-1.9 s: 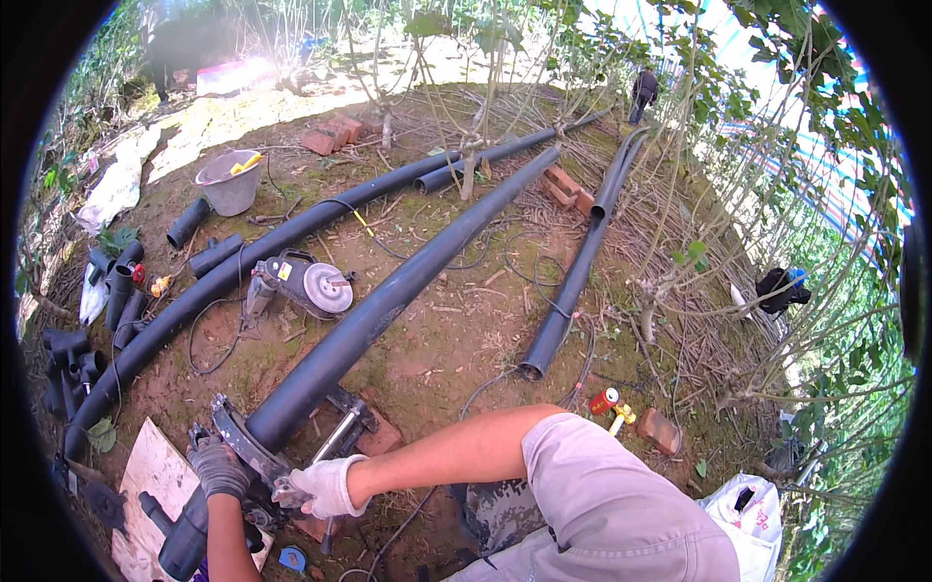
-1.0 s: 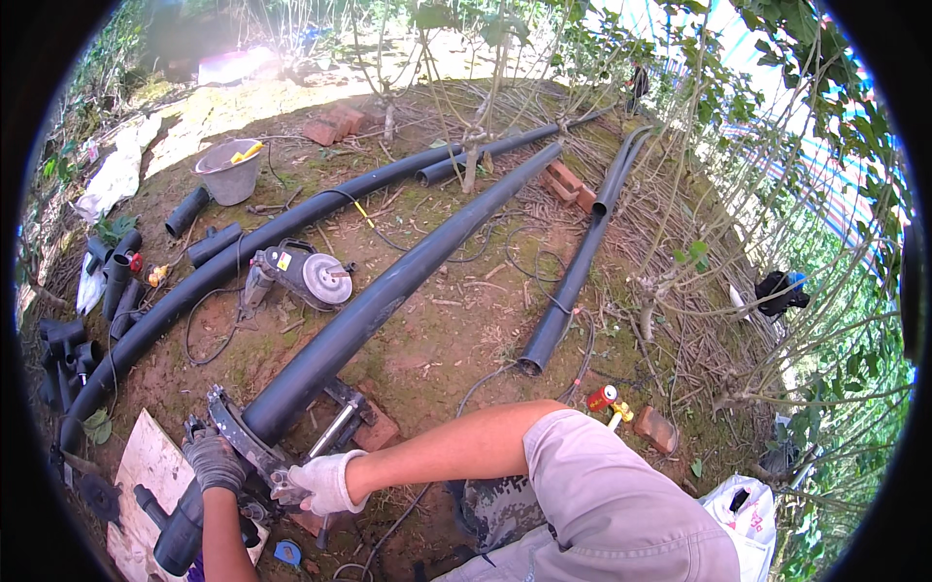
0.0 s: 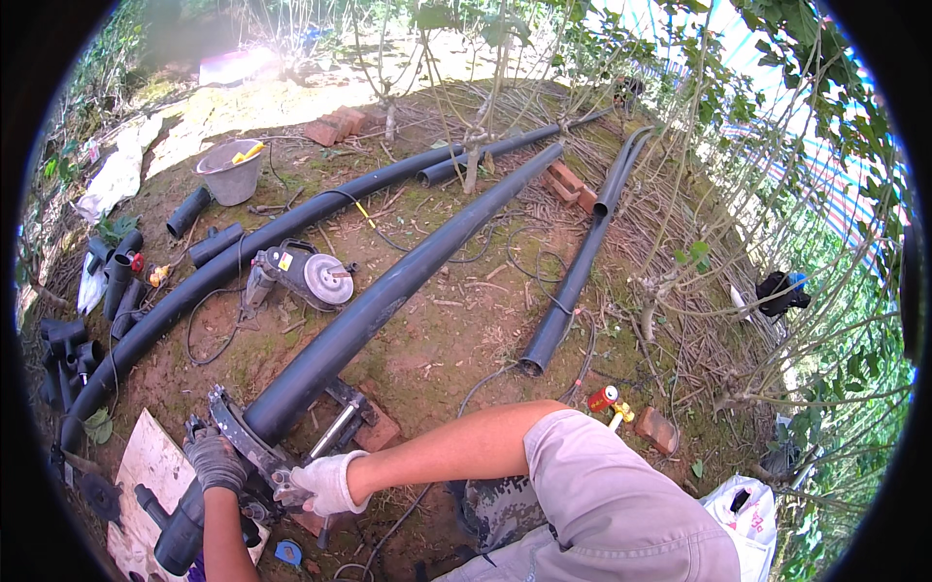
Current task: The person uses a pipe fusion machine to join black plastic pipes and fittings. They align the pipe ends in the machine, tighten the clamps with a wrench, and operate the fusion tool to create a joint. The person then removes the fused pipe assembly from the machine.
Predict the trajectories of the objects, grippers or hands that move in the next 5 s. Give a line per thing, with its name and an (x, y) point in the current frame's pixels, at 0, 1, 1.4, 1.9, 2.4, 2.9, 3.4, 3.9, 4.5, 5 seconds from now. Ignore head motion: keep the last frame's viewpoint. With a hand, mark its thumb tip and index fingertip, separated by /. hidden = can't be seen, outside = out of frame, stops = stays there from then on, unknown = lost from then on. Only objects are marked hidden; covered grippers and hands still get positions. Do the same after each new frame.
left hand: (230, 449)/(220, 441) (232, 451)/(220, 440) (230, 449)/(218, 432) (236, 449)/(216, 429) (237, 456)/(220, 439) (236, 452)/(219, 428) (241, 449)/(217, 425) (237, 445)/(214, 421) (237, 450)/(217, 427) (236, 455)/(217, 436)

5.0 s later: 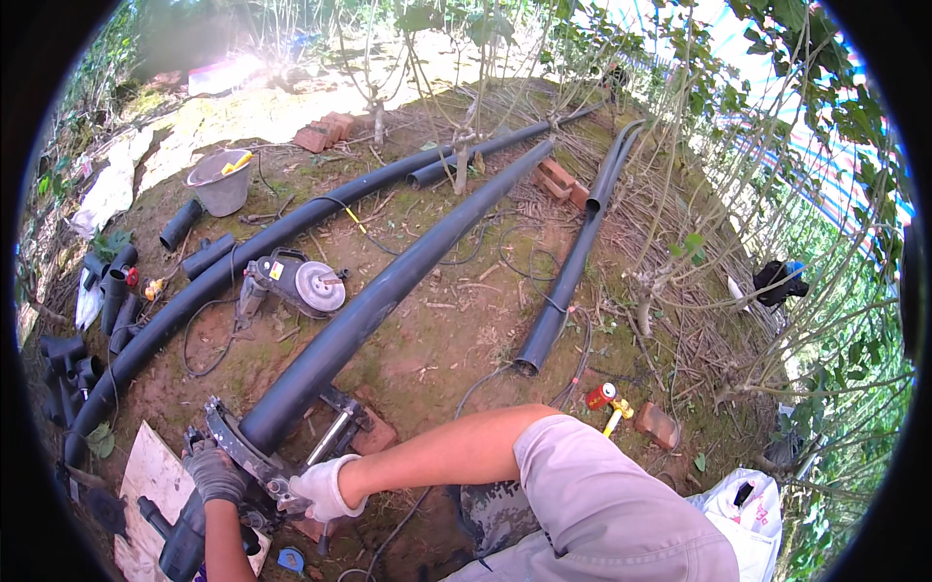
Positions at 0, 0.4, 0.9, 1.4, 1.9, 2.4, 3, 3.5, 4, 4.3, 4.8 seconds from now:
silver adjustable wrench: (291, 499) (357, 282) (612, 222) (598, 211) (563, 175) (528, 211) (421, 266) (402, 256) (314, 428) (320, 421) (341, 423)
left hand: (234, 465)/(216, 447) (241, 462)/(214, 435) (247, 460)/(216, 431) (238, 456)/(221, 438) (243, 459)/(215, 431) (243, 461)/(216, 434) (239, 460)/(220, 440) (240, 450)/(218, 432) (235, 447)/(217, 427) (232, 454)/(223, 438) (241, 448)/(231, 440)
right hand: (315, 518)/(308, 495) (339, 314)/(346, 263) (591, 178)/(611, 168) (587, 146)/(597, 151) (559, 185)/(574, 176) (515, 234)/(530, 215) (425, 290)/(435, 269) (405, 282)/(416, 263) (327, 451)/(317, 418) (332, 448)/(326, 417) (349, 447)/(338, 414)

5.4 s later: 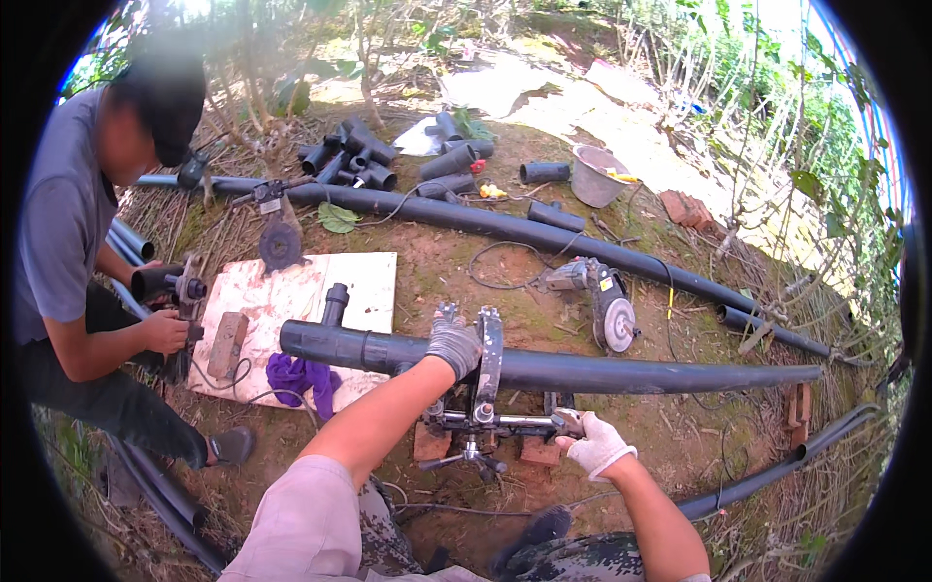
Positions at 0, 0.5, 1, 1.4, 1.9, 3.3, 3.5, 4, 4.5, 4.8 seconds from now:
silver adjustable wrench: (569, 423) (581, 430) (575, 426) (568, 426) (566, 425) (556, 433) (544, 433) (554, 461) (483, 486) (471, 480)
left hand: (479, 348)/(477, 341) (475, 370)/(476, 345) (479, 353)/(477, 339) (479, 360)/(477, 348) (477, 353)/(475, 338) (456, 372)/(457, 341) (460, 368)/(455, 342) (474, 346)/(463, 334) (468, 352)/(468, 336) (469, 333)/(467, 321)
right hand: (560, 440)/(575, 418) (569, 442)/(575, 420) (566, 443)/(573, 421) (560, 442)/(572, 426) (558, 442)/(559, 420) (548, 445)/(556, 428) (538, 443)/(547, 436) (528, 446)/(532, 445) (487, 441)/(485, 443) (480, 439)/(477, 438)

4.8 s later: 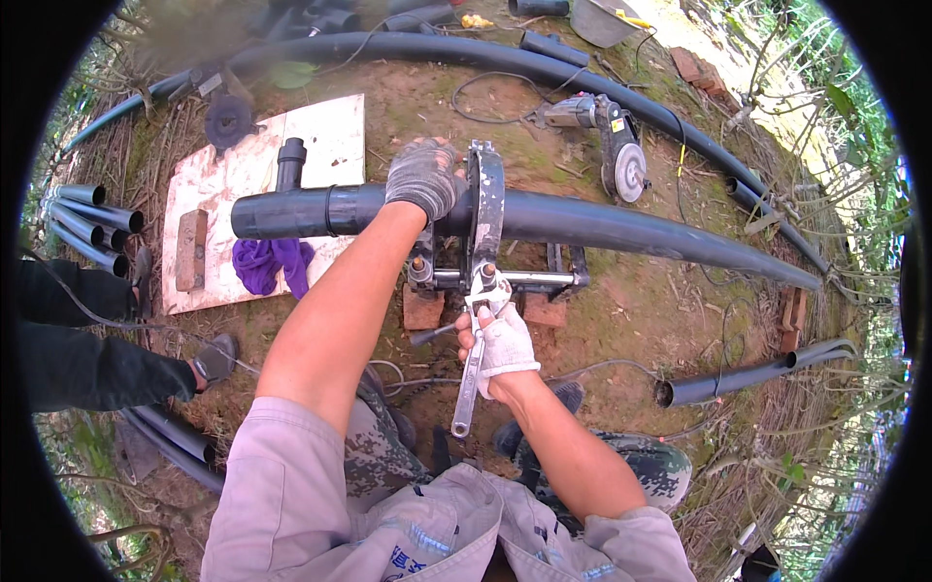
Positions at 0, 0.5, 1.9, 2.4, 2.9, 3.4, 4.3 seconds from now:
silver adjustable wrench: (473, 359) (482, 363) (485, 353) (477, 354) (479, 354) (536, 306) (436, 219)
left hand: (459, 173)/(455, 159) (463, 176)/(454, 161) (464, 171)/(449, 151) (429, 179)/(421, 151) (412, 198)/(420, 182) (428, 197)/(429, 184) (437, 186)/(431, 164)
right hand: (481, 307)/(477, 306) (491, 309)/(486, 307) (495, 287)/(490, 298) (472, 333)/(459, 348) (464, 355)/(458, 363) (587, 308)/(579, 306) (355, 136)/(371, 123)

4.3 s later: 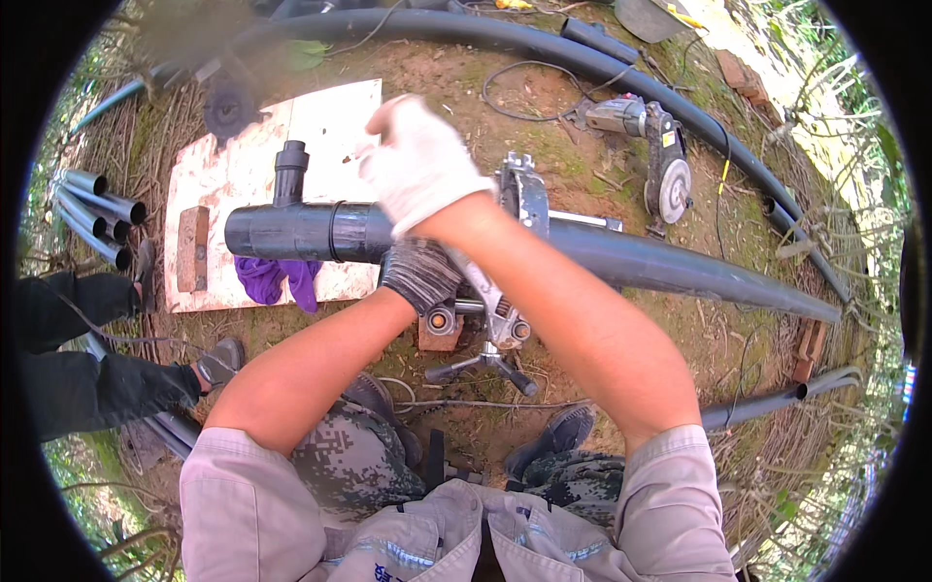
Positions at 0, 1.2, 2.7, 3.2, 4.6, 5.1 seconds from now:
silver adjustable wrench: (463, 265) (602, 361) (649, 334) (662, 350) (522, 363) (427, 403)
left hand: (465, 211)/(459, 182) (458, 246)/(452, 181) (502, 316)/(505, 293) (519, 335)/(516, 309) (524, 300)/(512, 332) (471, 224)/(456, 175)
right hand: (363, 155)/(384, 136) (641, 421)/(637, 407) (654, 298)/(643, 309) (672, 305)/(654, 316) (539, 400)/(548, 337) (440, 352)/(428, 357)

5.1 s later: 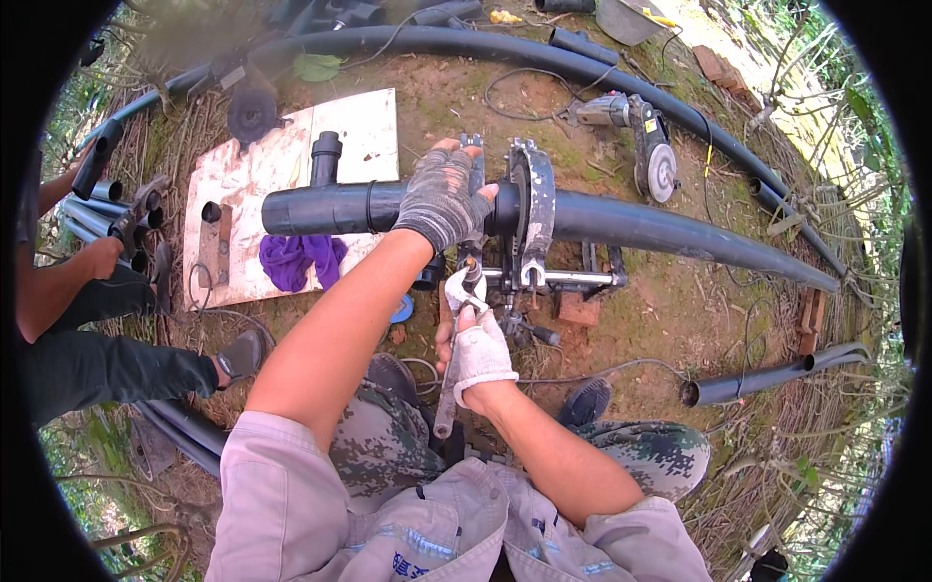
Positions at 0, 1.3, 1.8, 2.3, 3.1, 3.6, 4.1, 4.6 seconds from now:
silver adjustable wrench: (456, 356) (423, 340) (424, 333) (418, 329) (449, 351) (468, 352) (516, 329) (539, 301)
clamp swing bolt with hex nut: (472, 266) (472, 266) (472, 266) (459, 264) (475, 271) (476, 272) (475, 272) (520, 264)
left hand: (488, 191)/(473, 153) (490, 205)/(484, 153) (469, 201)/(476, 152) (453, 205)/(468, 159) (474, 219)/(482, 162) (480, 227)/(484, 187) (478, 220)/(478, 165) (470, 203)/(463, 156)
right hand: (467, 304)/(454, 314) (454, 282)/(446, 288) (441, 276)/(431, 282) (412, 303)/(411, 305) (432, 320)/(430, 327) (443, 341)/(442, 350) (535, 366)/(537, 372) (577, 286)/(567, 295)

